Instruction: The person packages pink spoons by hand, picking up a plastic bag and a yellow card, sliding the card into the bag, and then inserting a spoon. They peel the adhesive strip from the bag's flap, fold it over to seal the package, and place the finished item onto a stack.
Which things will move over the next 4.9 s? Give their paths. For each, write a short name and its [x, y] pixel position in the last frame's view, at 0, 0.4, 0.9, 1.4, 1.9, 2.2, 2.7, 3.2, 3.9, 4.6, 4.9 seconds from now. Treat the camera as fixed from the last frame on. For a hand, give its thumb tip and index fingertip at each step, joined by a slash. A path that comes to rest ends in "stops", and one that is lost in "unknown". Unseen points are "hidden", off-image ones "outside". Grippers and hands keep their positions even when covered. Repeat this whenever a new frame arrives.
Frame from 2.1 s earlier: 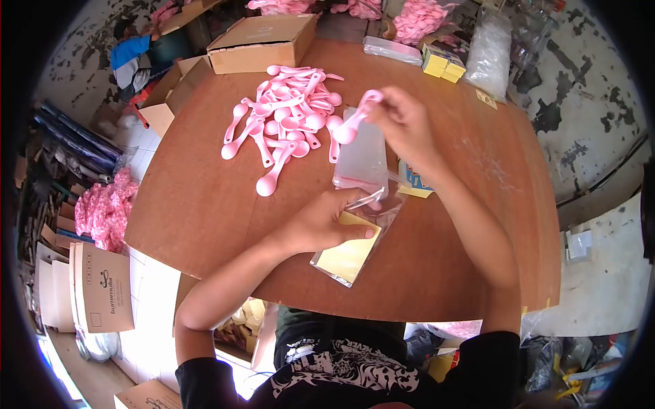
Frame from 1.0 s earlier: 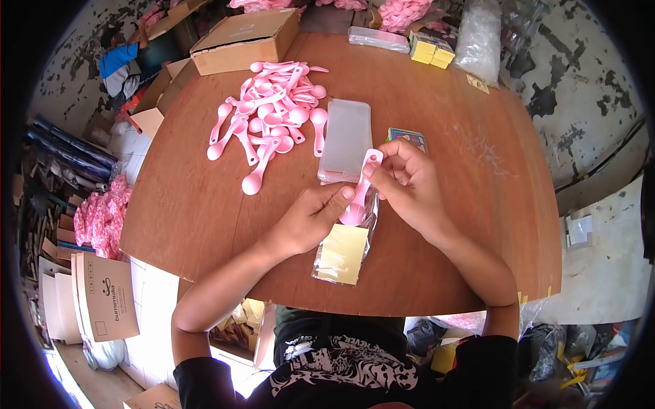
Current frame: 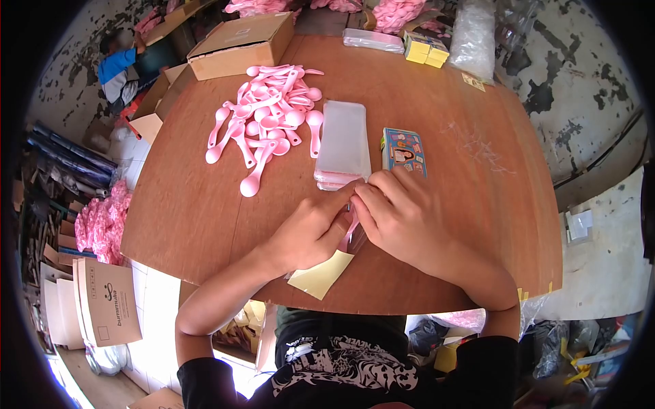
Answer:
pink plastic spoon: [349, 229] [351, 236] [348, 213] [357, 215] [375, 159] [370, 133] [355, 210] [353, 206] [350, 205] [354, 198] [330, 246]
clear plastic bag: [336, 248] [337, 252] [349, 224] [351, 228] [378, 154] [380, 125] [367, 212] [366, 210] [361, 224] [364, 225] [340, 261]
yellow-backed card: [321, 273] [321, 276] [335, 254] [338, 258] [348, 252] [354, 249] [363, 244] [363, 239] [361, 237] [363, 239] [329, 275]
left hand: [343, 213]/[359, 187] [339, 221]/[355, 207] [335, 195]/[350, 162] [341, 198]/[345, 154] [333, 201]/[308, 132] [327, 188]/[292, 126] [372, 238]/[376, 216] [352, 190]/[364, 183] [338, 193]/[352, 189] [349, 203]/[353, 198] [329, 256]/[340, 237]
right hand: [362, 199]/[368, 194] [370, 193]/[373, 193] [432, 153]/[435, 150] [475, 129]/[476, 118] [399, 113]/[395, 112] [400, 92]/[401, 87] [415, 130]/[389, 150] [387, 191]/[385, 188] [392, 192]/[379, 192] [384, 202]/[380, 192] [384, 202]/[386, 173]

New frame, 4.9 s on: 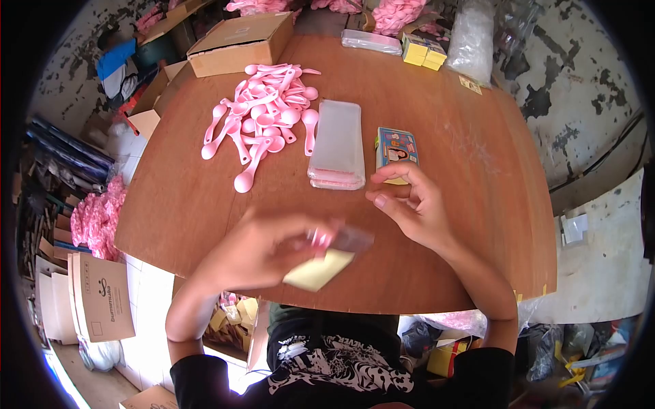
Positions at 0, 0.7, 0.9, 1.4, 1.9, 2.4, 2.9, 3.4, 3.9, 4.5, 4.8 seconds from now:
clear plastic bag: hidden hidden [334, 146] [337, 137] [350, 190] [339, 157] [353, 204] [347, 205] [369, 201] [373, 217] [378, 211]
yellow-backed card: [397, 149] [397, 149] [397, 149] [397, 149] [397, 149] [395, 151] [382, 171] [382, 184] [393, 162] [387, 196] [383, 193]
left hand: [319, 250]/[330, 232] [295, 343]/[289, 336] [329, 321]/[328, 305] [323, 184]/[329, 169] [337, 184]/[341, 168] [323, 154]/[317, 145] [349, 194]/[351, 177] [353, 190]/[355, 169] [355, 192]/[358, 168] [383, 192]/[385, 174] [387, 180]/[388, 162]
right hand: [376, 199]/[378, 170] [338, 164]/[340, 158] [340, 157]/[340, 156] [354, 136]/[352, 138] [363, 192]/[364, 188] [411, 156]/[414, 148] [409, 149]/[404, 151] [402, 159]/[399, 159] [429, 141]/[421, 140] [400, 170]/[399, 168] [405, 175]/[406, 167]

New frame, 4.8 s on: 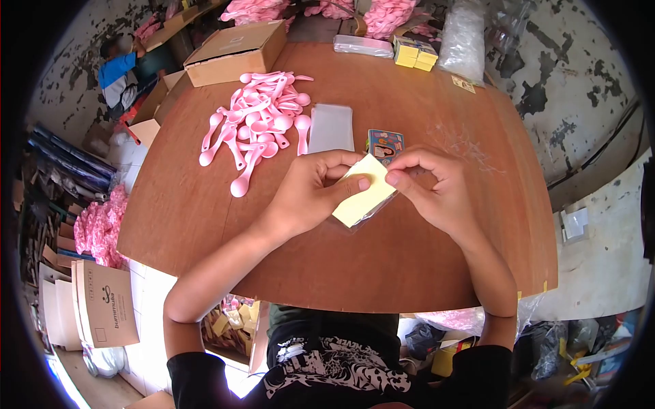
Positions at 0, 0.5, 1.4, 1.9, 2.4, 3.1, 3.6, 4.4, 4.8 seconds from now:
pink plastic spoon: [302, 136] [302, 136] [301, 146] [344, 138] [420, 129] [349, 178] [342, 207] [344, 209] [350, 213]
clear plastic bag: [363, 210] [352, 213] [339, 250] [338, 236] [331, 202] [336, 213] [330, 227] [338, 215] [345, 209]
yellow-backed card: [363, 190] [340, 223] [311, 263] [312, 251] [320, 223] [326, 232] [315, 250] [329, 242] [329, 234]
left hand: [370, 179]/[373, 162] [382, 176]/[386, 169] [335, 266]/[350, 247] [338, 253]/[347, 235] [343, 213]/[343, 190] [335, 189]/[345, 179] [333, 193]/[345, 172] [324, 201]/[337, 164] [328, 190]/[337, 161]
right hand: [388, 173]/[389, 166] [374, 208]/[364, 198] [299, 139]/[296, 138] [282, 141]/[280, 134] [446, 101]/[445, 82] [362, 158]/[364, 142] [350, 177]/[359, 168] [441, 129]/[435, 129] [433, 148]/[433, 130]

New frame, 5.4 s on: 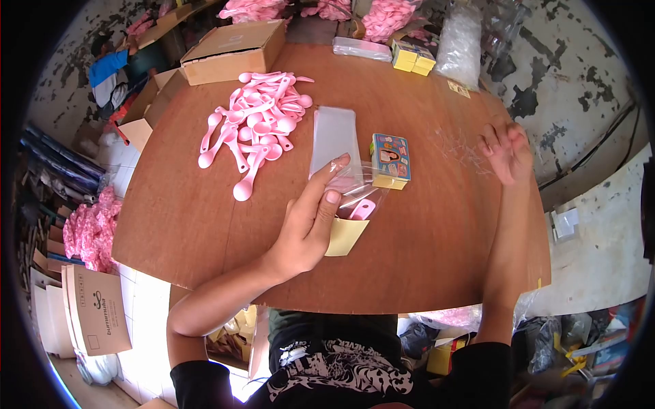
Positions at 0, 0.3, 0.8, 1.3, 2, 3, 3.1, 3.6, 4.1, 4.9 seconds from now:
pink plastic spoon: [360, 213] [364, 212] [409, 177] [371, 202] [375, 204] [368, 208] [366, 208] [366, 207] [360, 208] hidden
clear plastic bag: [353, 210] [357, 209] [404, 167] [370, 202] [374, 208] [361, 231] [359, 231] [357, 230] [355, 231] hidden
yellow-backed card: [345, 236] [348, 235] [404, 186] [365, 225] [368, 234] [358, 236] [356, 237] [355, 236] [355, 239] hidden
left hand: [334, 190]/[344, 159] [338, 191]/[346, 159] [354, 209]/[327, 142] [370, 231]/[368, 187] [358, 198]/[364, 188] [338, 200]/[356, 200] [338, 200]/[353, 200] [346, 197]/[350, 192] [360, 211]/[357, 192] [302, 369]/[309, 352]
right hand: [520, 144]/[508, 120] [459, 139]/[480, 116] [407, 133]/[409, 126] [403, 133]/[390, 136] [388, 200]/[384, 197] [391, 210]/[381, 206] [391, 212]/[380, 207] [375, 227]/[377, 207] [374, 229]/[378, 206] [335, 201]/[338, 169]

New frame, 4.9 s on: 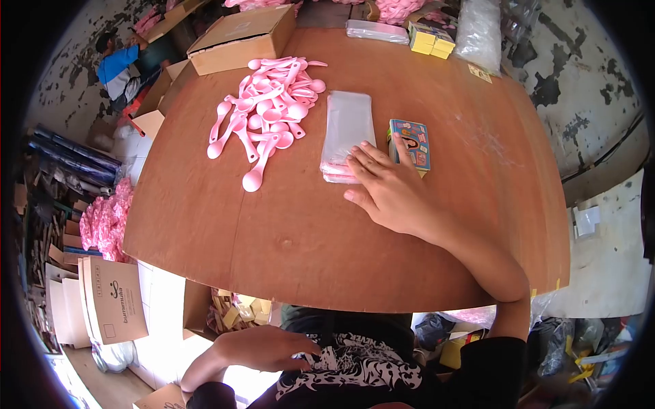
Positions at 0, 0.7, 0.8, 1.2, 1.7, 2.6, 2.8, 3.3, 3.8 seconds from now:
clear plastic bag: [348, 133] [349, 213] [355, 209] [337, 225] [338, 214] [341, 242] [338, 247] [357, 246] [367, 240]
yellow-backed card: [410, 143] [410, 143] [410, 143] [410, 143] [408, 143] [379, 199] [375, 207] [383, 214] [345, 259]
left hand: [309, 367]/[318, 350] [338, 208]/[351, 191] [349, 223]/[355, 210] [363, 189]/[363, 166] [353, 184]/[358, 165] [379, 214]/[383, 176] [385, 209]/[392, 170] [386, 206]/[393, 174] [413, 202]/[416, 188]
right hand: [349, 193]/[352, 158] [378, 229]/[357, 207] [400, 203]/[388, 175] [422, 164]/[423, 157] [420, 166]/[421, 159] [411, 183]/[408, 173] [406, 194]/[401, 183] [415, 191]/[408, 184] [388, 237]/[378, 230]

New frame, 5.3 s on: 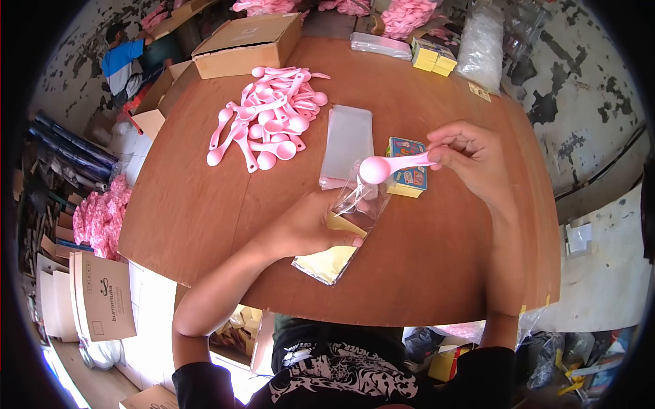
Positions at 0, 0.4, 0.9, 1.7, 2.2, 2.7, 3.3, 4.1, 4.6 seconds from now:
pink plastic spoon: [399, 164] [386, 194] [376, 195] [366, 213] [365, 226] [374, 244] [366, 218] [377, 203] [381, 217]
clear plastic bag: [345, 225] [336, 255] [340, 249] [351, 243] [353, 250] [356, 263] [353, 231] [368, 190] [379, 214]
yellow-backed card: [330, 253] [322, 275] [328, 270] [343, 267] [342, 272] [344, 281] [347, 257] [364, 213] [369, 243]
left hand: [362, 240]/[366, 201] [363, 247]/[373, 210] [364, 239]/[374, 202] [357, 200]/[371, 205] [362, 206]/[368, 197] [355, 232]/[368, 217] [340, 190]/[357, 174] [372, 231]/[355, 158] [376, 244]/[377, 193]
right hand: [433, 147]/[429, 135] [411, 169]/[404, 157] [394, 160]/[392, 153] [378, 180]/[383, 174] [374, 191]/[370, 186] [385, 211]/[386, 208] [476, 140]/[477, 131] [398, 144]/[396, 149] [395, 204]/[392, 199]

